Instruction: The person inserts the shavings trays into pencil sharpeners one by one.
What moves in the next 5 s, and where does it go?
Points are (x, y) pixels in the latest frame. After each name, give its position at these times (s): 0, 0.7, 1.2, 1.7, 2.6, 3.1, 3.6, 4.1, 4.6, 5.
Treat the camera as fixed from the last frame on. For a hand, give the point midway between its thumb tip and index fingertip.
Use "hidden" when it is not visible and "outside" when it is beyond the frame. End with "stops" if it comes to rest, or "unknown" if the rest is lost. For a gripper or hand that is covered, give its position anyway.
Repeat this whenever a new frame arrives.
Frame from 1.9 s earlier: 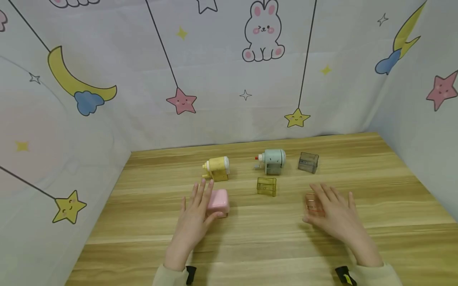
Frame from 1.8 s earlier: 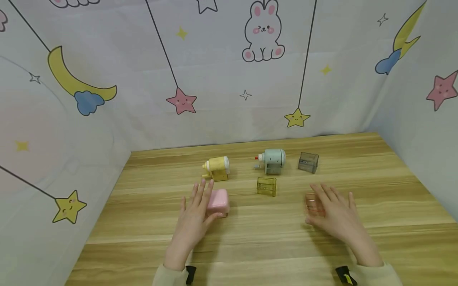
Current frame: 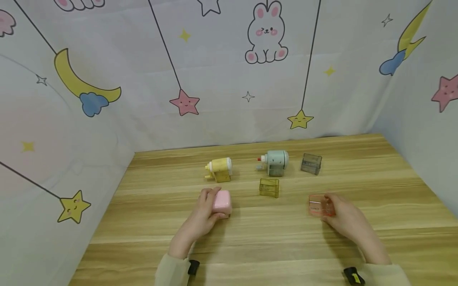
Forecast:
pink pencil sharpener: (221, 203) (222, 203) (222, 203) (224, 203) (228, 203) (230, 204) (231, 204) (233, 204) (236, 204) (238, 204)
translucent pink shavings tray: (321, 206) (319, 206) (320, 206) (316, 208) (315, 208) (314, 208) (311, 208) (307, 209) stops
left hand: (219, 199) (220, 201) (221, 201) (223, 201) (226, 201) (228, 201) (230, 201) (232, 201) (235, 201) (237, 201)
right hand: (317, 205) (316, 206) (316, 207) (312, 207) (312, 207) (311, 207) (307, 207) (303, 208) stops

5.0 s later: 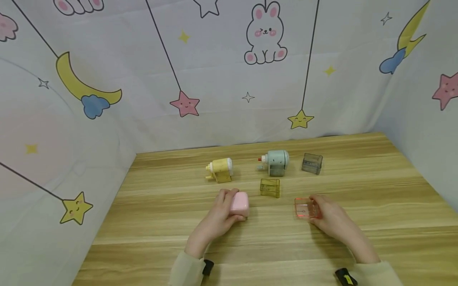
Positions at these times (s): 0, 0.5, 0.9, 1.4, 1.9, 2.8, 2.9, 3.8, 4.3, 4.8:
pink pencil sharpener: (239, 204) (241, 204) (244, 204) (246, 204) (248, 205) (254, 204) (255, 204) (261, 204) (265, 205) (267, 205)
translucent pink shavings tray: (306, 208) (305, 208) (303, 208) (301, 208) (298, 209) (291, 208) (290, 209) (287, 209) stops
left hand: (238, 202) (240, 202) (242, 202) (245, 202) (247, 202) (252, 202) (253, 202) (259, 201) (261, 202) (264, 203)
right hand: (303, 207) (303, 207) (300, 207) (298, 207) (296, 207) (289, 206) (288, 207) (285, 207) (283, 207) (280, 207)

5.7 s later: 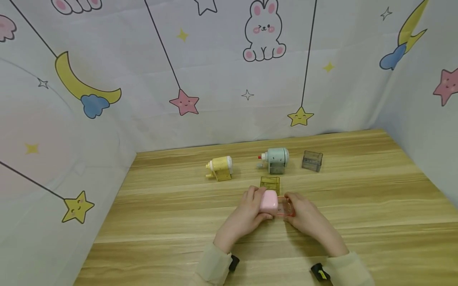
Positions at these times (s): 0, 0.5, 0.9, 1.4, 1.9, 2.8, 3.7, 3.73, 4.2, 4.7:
pink pencil sharpener: (268, 203) (269, 203) (271, 203) (271, 203) (272, 203) (276, 203) stops

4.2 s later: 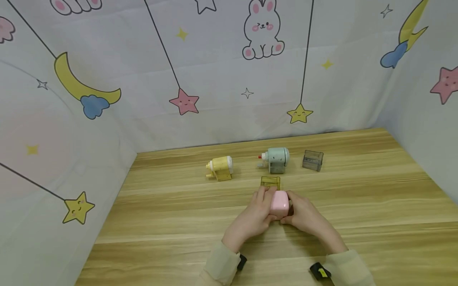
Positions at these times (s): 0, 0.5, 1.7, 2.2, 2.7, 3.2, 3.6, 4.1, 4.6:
left hand: (272, 200) (272, 200) (272, 200) (268, 195) (233, 174) (224, 170) (223, 167) stops
right hand: (276, 207) (276, 208) (283, 205) (286, 197) (283, 191) (281, 188) (278, 185) stops

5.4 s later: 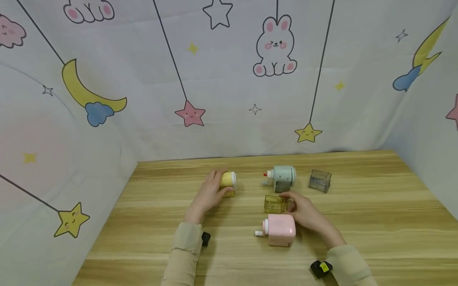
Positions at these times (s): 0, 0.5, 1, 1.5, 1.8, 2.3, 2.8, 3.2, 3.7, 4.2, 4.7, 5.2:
yellow pencil sharpener: (228, 181) (232, 183) (240, 186) (248, 189) (251, 191) (254, 192) (257, 193) (257, 194) stops
left hand: (226, 179) (231, 182) (239, 185) (247, 188) (248, 189) (249, 190) (252, 191) (253, 192) (253, 191) stops
right hand: (277, 202) (274, 203) (273, 202) (273, 202) (272, 202) (270, 201) (269, 200) (267, 200) stops

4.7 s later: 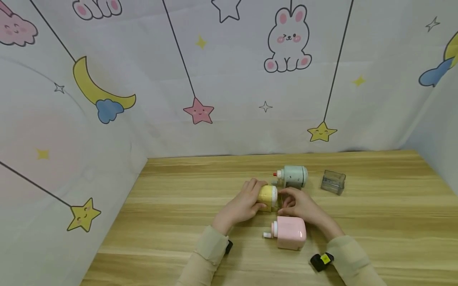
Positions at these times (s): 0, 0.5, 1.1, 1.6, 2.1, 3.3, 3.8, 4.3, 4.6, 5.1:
left hand: (263, 193) (265, 194) (266, 195) (266, 195) (265, 195) (267, 190) (273, 176) (283, 173) (287, 172) (291, 173)
right hand: (273, 200) (273, 201) (271, 203) (270, 204) (269, 203) (269, 202) (281, 199) (299, 190) (312, 185) (331, 179)

